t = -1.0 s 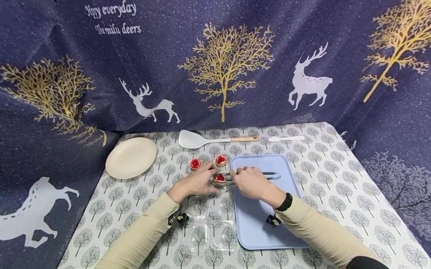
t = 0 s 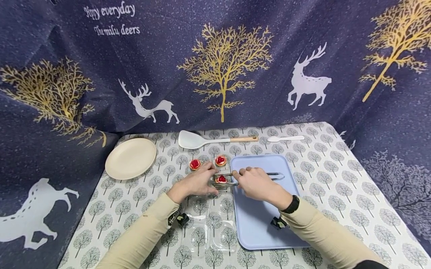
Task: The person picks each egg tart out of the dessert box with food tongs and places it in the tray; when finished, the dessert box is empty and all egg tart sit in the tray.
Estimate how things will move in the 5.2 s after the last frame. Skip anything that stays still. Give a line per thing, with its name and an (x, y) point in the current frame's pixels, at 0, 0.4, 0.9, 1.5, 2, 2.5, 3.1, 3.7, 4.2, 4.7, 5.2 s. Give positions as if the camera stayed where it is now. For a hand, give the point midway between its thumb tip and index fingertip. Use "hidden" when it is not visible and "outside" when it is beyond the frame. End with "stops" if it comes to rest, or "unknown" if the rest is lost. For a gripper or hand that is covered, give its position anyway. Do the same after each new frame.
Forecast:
metal food tongs: (249, 178) (253, 177) (260, 174) (272, 171) (279, 171) (283, 173) (283, 173) (281, 173) (277, 170) (272, 166) (265, 161)
egg tart with red topping: (221, 180) (224, 178) (232, 173) (243, 168) (250, 167) (255, 168) (255, 169) (253, 172) stops
left hand: (218, 183) (217, 184) (217, 183) (218, 184) (218, 183) (218, 183) (218, 183) (218, 183) (218, 182) (217, 176) (213, 164)
right hand: (235, 181) (239, 179) (247, 175) (258, 172) (265, 171) (270, 173) (270, 174) (268, 172) (264, 168) (259, 163) (252, 160)

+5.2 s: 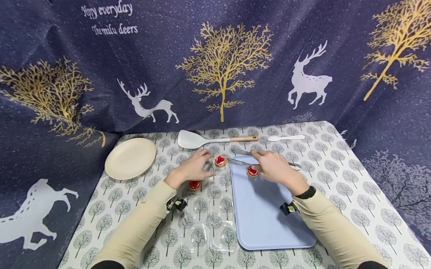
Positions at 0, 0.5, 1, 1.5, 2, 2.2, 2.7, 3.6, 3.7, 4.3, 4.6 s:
metal food tongs: (265, 161) (258, 157) (253, 156) (248, 156) (246, 156) (246, 156) (245, 157) (245, 157) (245, 157) (247, 157) (249, 157)
left hand: (213, 164) (213, 158) (213, 155) (215, 156) (217, 159) stops
right hand: (251, 159) (245, 157) (240, 157) (237, 157) (234, 158) (234, 158) (234, 160) (233, 161) (233, 161) (235, 161) (238, 160)

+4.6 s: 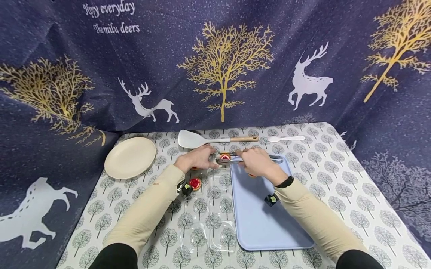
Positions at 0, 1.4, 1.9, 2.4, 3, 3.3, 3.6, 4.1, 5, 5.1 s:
metal food tongs: (249, 158) (269, 159) (280, 162) (288, 165) (296, 170) (298, 172) stops
egg tart with red topping: (225, 158) (243, 154) (252, 155) (260, 157) (268, 162) (270, 163) (271, 166) stops
right hand: (238, 161) (256, 158) (265, 159) (274, 162) (282, 167) (284, 168) stops

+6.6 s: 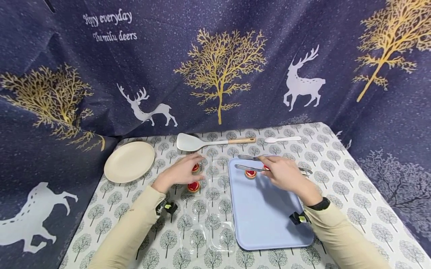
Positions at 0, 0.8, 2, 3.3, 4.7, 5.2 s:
metal food tongs: (273, 167) (256, 169) (234, 172) (222, 178) (217, 180) (216, 178)
left hand: (204, 168) (198, 175) (194, 180) (190, 185) stops
right hand: (259, 165) (242, 169) (221, 174) (211, 180) (207, 182) (207, 181)

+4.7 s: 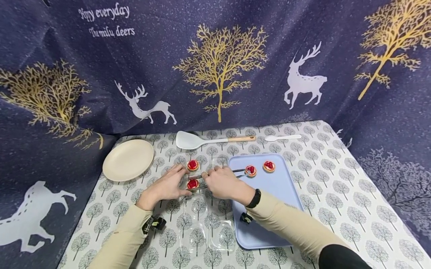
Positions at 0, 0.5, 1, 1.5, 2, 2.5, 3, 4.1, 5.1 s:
metal food tongs: (217, 179) (215, 177) (216, 177) (217, 177) (220, 177) (225, 177) (233, 176) (261, 181) (279, 189)
egg tart with red topping: (193, 185) (193, 183) (193, 182) (192, 182) (194, 181) (197, 180) (203, 177) (228, 178) (246, 184)
right hand: (207, 181) (206, 180) (207, 180) (209, 181) (210, 181) (212, 181) (219, 177) (246, 181) (265, 187)

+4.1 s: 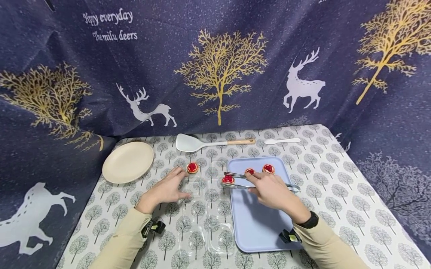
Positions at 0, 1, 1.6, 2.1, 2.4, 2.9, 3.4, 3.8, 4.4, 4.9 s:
metal food tongs: (261, 184) (279, 192) (283, 195) (284, 196) (284, 196) (282, 189) (270, 181) (256, 172) (238, 167) (231, 163)
egg tart with red topping: (228, 181) (246, 186) (250, 189) (251, 190) stops
left hand: (189, 187) (189, 187) (189, 187) (189, 186) (189, 187) (189, 187) (187, 182) (186, 174) (186, 168) (187, 166)
right hand: (246, 183) (264, 190) (268, 193) (269, 194) (270, 194) (267, 187) (255, 179) (241, 173) (225, 167) (215, 165)

